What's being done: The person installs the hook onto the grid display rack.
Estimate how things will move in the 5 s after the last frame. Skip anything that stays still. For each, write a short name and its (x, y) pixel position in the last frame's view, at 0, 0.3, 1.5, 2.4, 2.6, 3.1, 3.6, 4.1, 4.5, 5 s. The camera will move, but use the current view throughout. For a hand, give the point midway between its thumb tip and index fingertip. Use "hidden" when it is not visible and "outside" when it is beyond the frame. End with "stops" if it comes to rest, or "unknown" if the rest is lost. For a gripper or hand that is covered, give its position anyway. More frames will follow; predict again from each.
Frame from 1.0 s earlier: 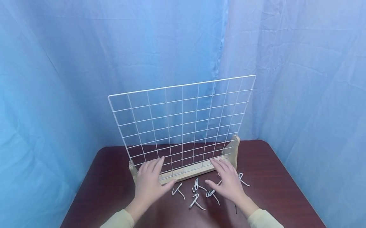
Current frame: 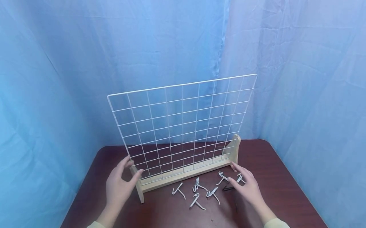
left hand: (140, 162) (131, 160) (132, 158) stops
right hand: (233, 170) (238, 171) (251, 174) (253, 177) (252, 178) (250, 179) (249, 181) stops

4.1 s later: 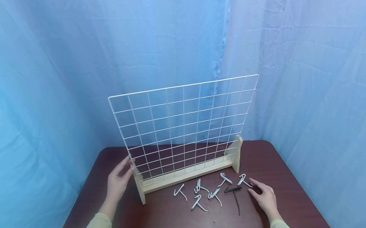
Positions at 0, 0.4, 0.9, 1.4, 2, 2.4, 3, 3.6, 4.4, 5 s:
white metal hook: (243, 180) (243, 180) (243, 180) (243, 180) (244, 181) (245, 180) (245, 177) (240, 167) (235, 156) (234, 147)
right hand: (251, 183) (252, 183) (251, 183) (250, 185) (253, 184) (254, 181) (254, 175) (250, 167) (246, 157) (245, 148)

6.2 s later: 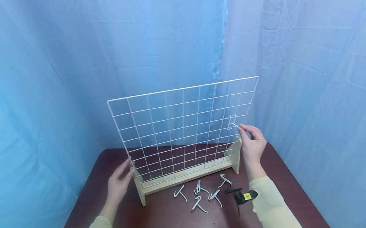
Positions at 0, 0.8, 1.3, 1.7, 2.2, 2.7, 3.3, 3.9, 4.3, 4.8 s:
right hand: (242, 125) (237, 128) (238, 132) (237, 143) (235, 155) (233, 167) (230, 183) (224, 195) (222, 198) (221, 199)

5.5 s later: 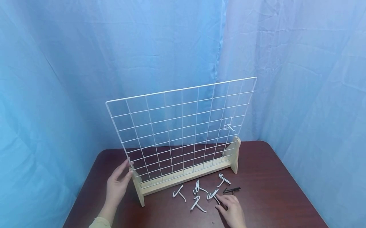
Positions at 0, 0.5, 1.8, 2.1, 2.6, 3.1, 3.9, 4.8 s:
white metal hook: (213, 196) (214, 196) (214, 196) (214, 195) (217, 201) (217, 192) (219, 176) (220, 152)
right hand: (219, 199) (218, 198) (220, 195) (221, 193) (220, 192) (222, 186) (226, 172) (228, 152)

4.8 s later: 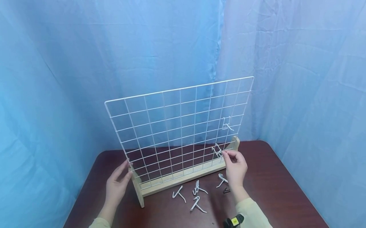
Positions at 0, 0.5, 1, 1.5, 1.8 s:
white metal hook: (218, 151) (219, 139) (218, 131) (217, 127) (217, 125)
right hand: (227, 151) (227, 139) (226, 132) (224, 128) (224, 126)

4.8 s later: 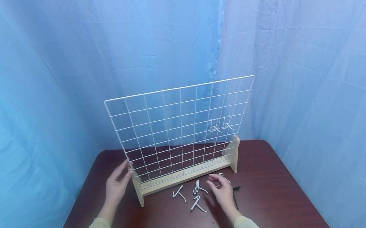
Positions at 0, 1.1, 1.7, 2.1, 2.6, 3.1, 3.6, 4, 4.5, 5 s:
right hand: (211, 177) (209, 200) (205, 204) (203, 207) (204, 207) (204, 208) (205, 205) (205, 202) (206, 199) (206, 194)

